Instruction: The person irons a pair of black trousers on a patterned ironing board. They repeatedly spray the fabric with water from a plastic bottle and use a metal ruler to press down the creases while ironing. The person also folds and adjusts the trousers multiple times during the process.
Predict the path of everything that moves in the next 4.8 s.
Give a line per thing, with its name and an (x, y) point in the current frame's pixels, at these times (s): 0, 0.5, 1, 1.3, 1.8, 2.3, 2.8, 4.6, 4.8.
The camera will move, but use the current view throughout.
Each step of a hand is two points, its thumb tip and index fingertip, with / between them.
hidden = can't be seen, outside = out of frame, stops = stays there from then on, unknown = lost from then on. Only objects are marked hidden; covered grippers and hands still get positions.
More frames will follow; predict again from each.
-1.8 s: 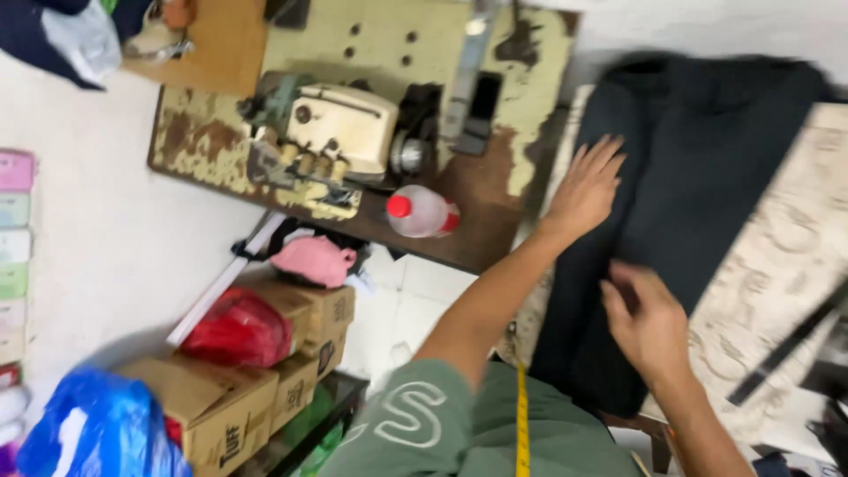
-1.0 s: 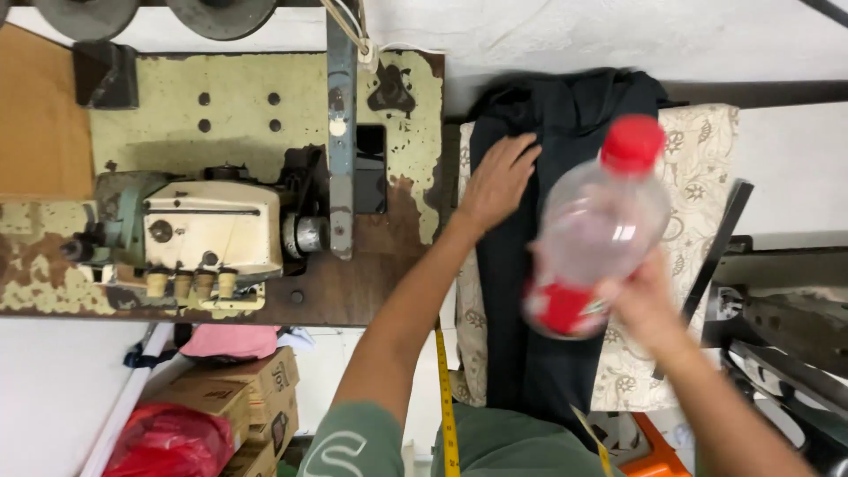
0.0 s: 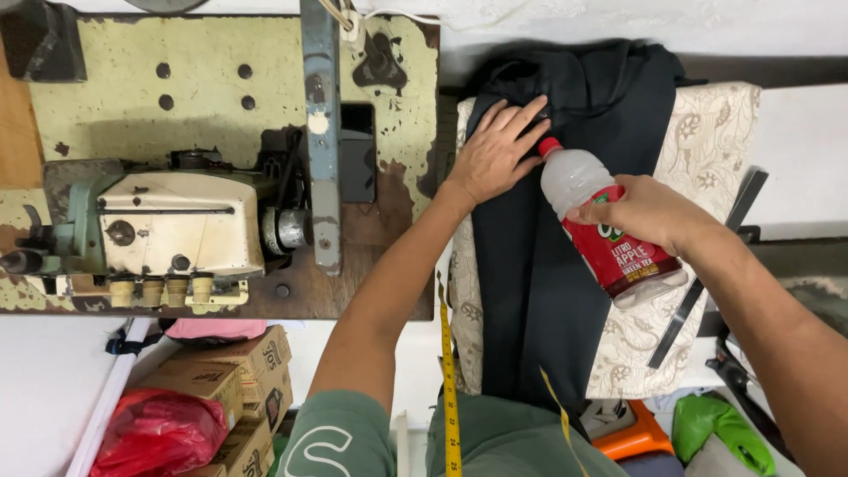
black trousers: (546, 232) (546, 232) (546, 232) (546, 232) (546, 232) (546, 232) (546, 232) (572, 217) (575, 227)
plastic bottle with red cap and label: (607, 223) (608, 296) (609, 363) (603, 402) outside outside (337, 338) (326, 309) (326, 309)
left hand: (540, 157)/(549, 123) (539, 215)/(546, 184) (526, 267)/(544, 253) (521, 307)/(541, 295) (509, 378)/(526, 367) (515, 442)/(525, 434) (497, 338)/(498, 314) (512, 75)/(500, 58) (513, 113)/(508, 97)
right hand: (570, 215)/(590, 209) (574, 291)/(592, 281) (578, 364)/(589, 345) (575, 408)/(588, 385) outside/(578, 463) outside (345, 378)/(348, 314) unknown

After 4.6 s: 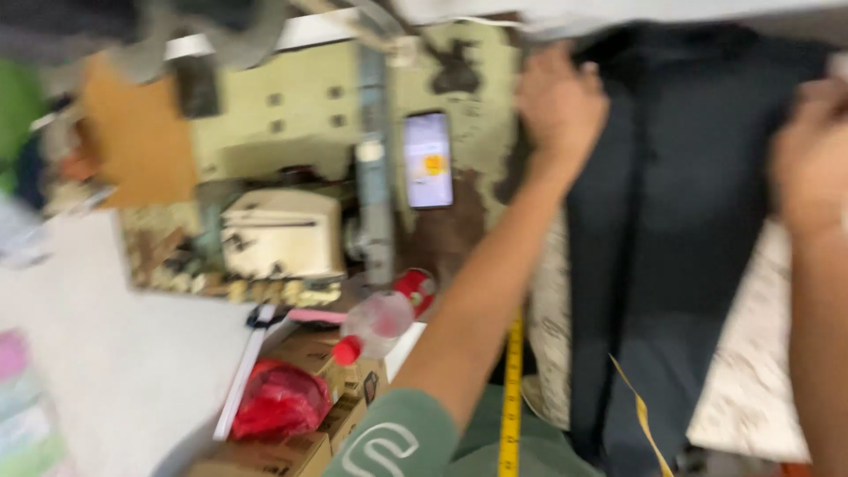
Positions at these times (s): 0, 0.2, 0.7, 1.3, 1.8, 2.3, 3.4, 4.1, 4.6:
black trousers: (669, 232) (672, 244) (663, 254) (664, 256) (665, 256) (661, 256) (671, 246) (666, 229) (663, 263)
left hand: (589, 72)/(574, 55) (588, 117)/(582, 99) (588, 70)/(601, 61) (619, 103)/(625, 105) (654, 94)/(646, 101) (656, 94)/(645, 103) (668, 101)/(664, 81) (606, 88)/(608, 72) (614, 413)/(625, 394)

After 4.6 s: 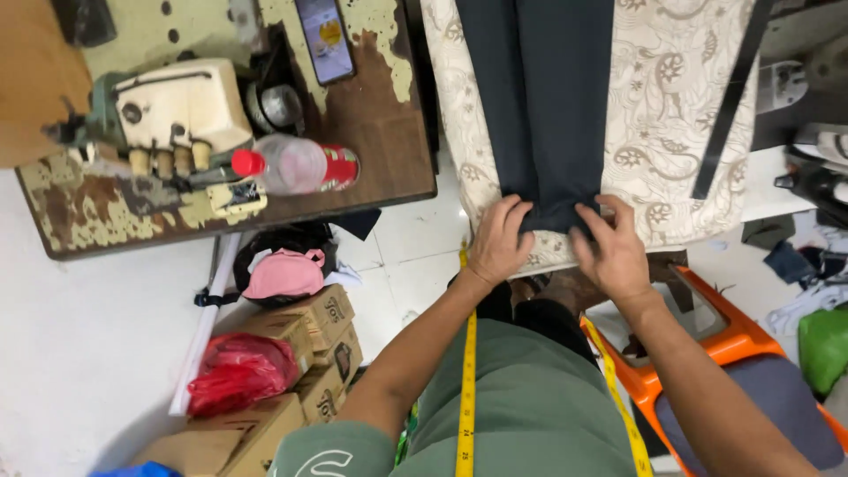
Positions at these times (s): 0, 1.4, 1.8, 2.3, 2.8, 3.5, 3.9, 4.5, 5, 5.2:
black trousers: (543, 73) (525, 53) (528, 62) (531, 46) (541, 13) (541, 77) stops
plastic bottle with red cap and label: (299, 166) (392, 186) (554, 306) (541, 226) (530, 82) (610, 344) (559, 355) (464, 218) (341, 156) (341, 156)
left hand: (531, 228)/(532, 200) (481, 245)/(478, 250) (520, 253)/(533, 239) (520, 254)/(527, 244) (520, 250)/(535, 235) (515, 246)/(540, 237) (513, 240)/(541, 236) (533, 250)/(536, 227) (552, 246)/(544, 253) (554, 249)/(547, 250)
right hand: (575, 232)/(579, 201) (356, 219)/(381, 144) (503, 283)/(550, 274) (488, 200)/(535, 204) (479, 75)/(526, 78) (570, 328)/(602, 324) (524, 345)/(556, 335) (448, 260)/(478, 179) (347, 208)/(361, 127) (517, 249)/(531, 207)

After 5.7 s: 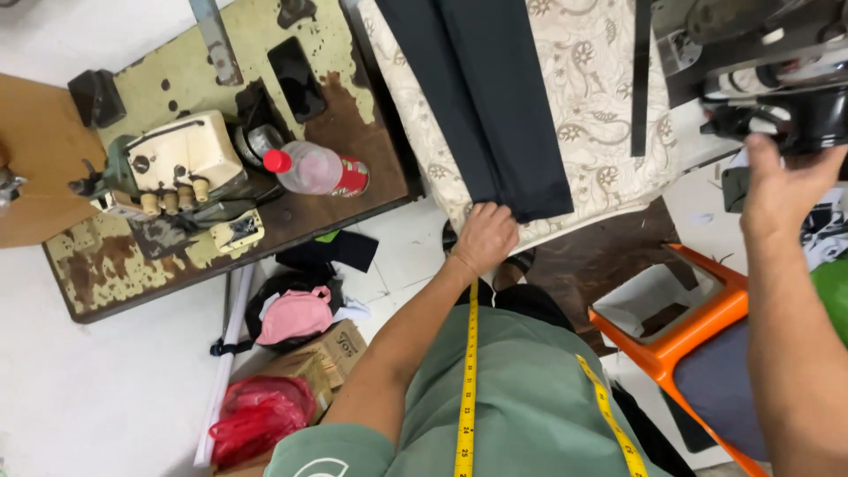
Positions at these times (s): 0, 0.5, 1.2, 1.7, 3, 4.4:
black and chrome clothes iron: (782, 103) (615, 247) (544, 236) (532, 212) (519, 171) (469, 14)
left hand: (514, 225)/(508, 232) (506, 221)/(510, 185) (485, 132)/(479, 104) (475, 91)/(463, 54) (461, 40)/outside outside
right hand: (753, 137)/(810, 114) (596, 242)/(616, 207) (511, 222)/(546, 207) (504, 198)/(537, 179) (489, 144)/(522, 127) outside

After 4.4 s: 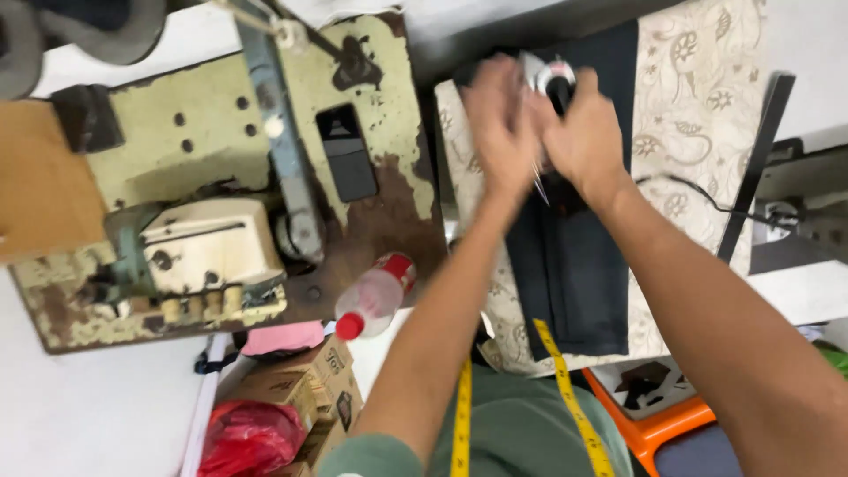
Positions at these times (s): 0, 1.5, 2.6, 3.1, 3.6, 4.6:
black and chrome clothes iron: (554, 119) (572, 342) (595, 357) (581, 375) (573, 324) (554, 165)
left hand: (524, 97)/(514, 68) (614, 415)/(633, 387) (602, 384)/(616, 355) (534, 349)/(528, 314) stops
right hand: (535, 97)/(568, 98) (577, 336)/(596, 337) (584, 337)/(608, 337) (567, 377)/(604, 359) (556, 319)/(595, 309) (540, 132)/(577, 137)

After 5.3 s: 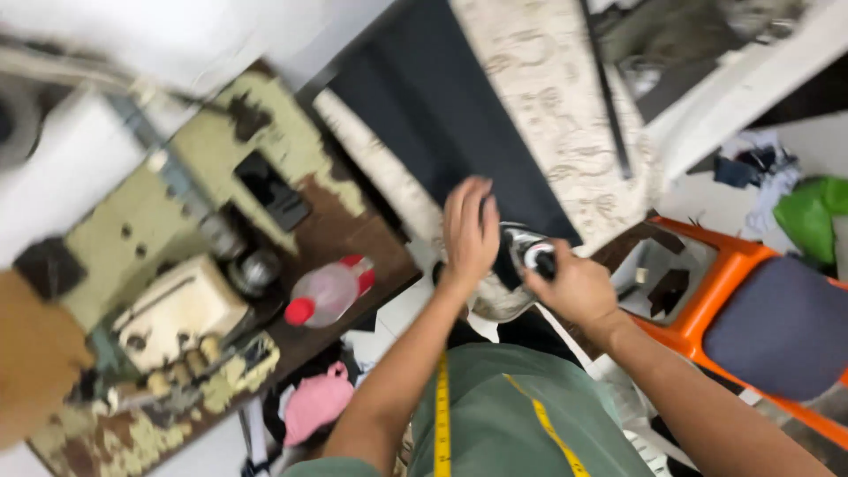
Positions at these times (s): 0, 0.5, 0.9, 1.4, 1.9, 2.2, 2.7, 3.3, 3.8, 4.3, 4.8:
black and chrome clothes iron: (537, 262) (575, 269) (521, 239) (464, 170) (419, 111) (419, 106) (483, 200) (538, 270) (559, 269) (579, 307) (588, 305)
long dark metal ruler: (604, 80) (611, 98) (528, 51) (427, 184) (424, 181) (414, 180) (417, 187) (427, 188) (426, 178) stops
left hand: (497, 201)/(495, 184) (616, 123)/(603, 133) (538, 143)/(531, 148) (451, 224)/(446, 244) (447, 224)/(442, 246) (445, 222)/(441, 245) (449, 224)/(445, 243) (460, 222)/(453, 238) stops
right hand: (526, 273)/(552, 250) (532, 289)/(548, 288) (501, 247)/(530, 223) (445, 169)/(480, 152) (397, 92)/(433, 88) (387, 68)/(421, 71) (458, 196)/(493, 174) (525, 277)/(554, 251) (542, 269)/(572, 250) (564, 316)/(590, 288) (571, 307)/(601, 285)

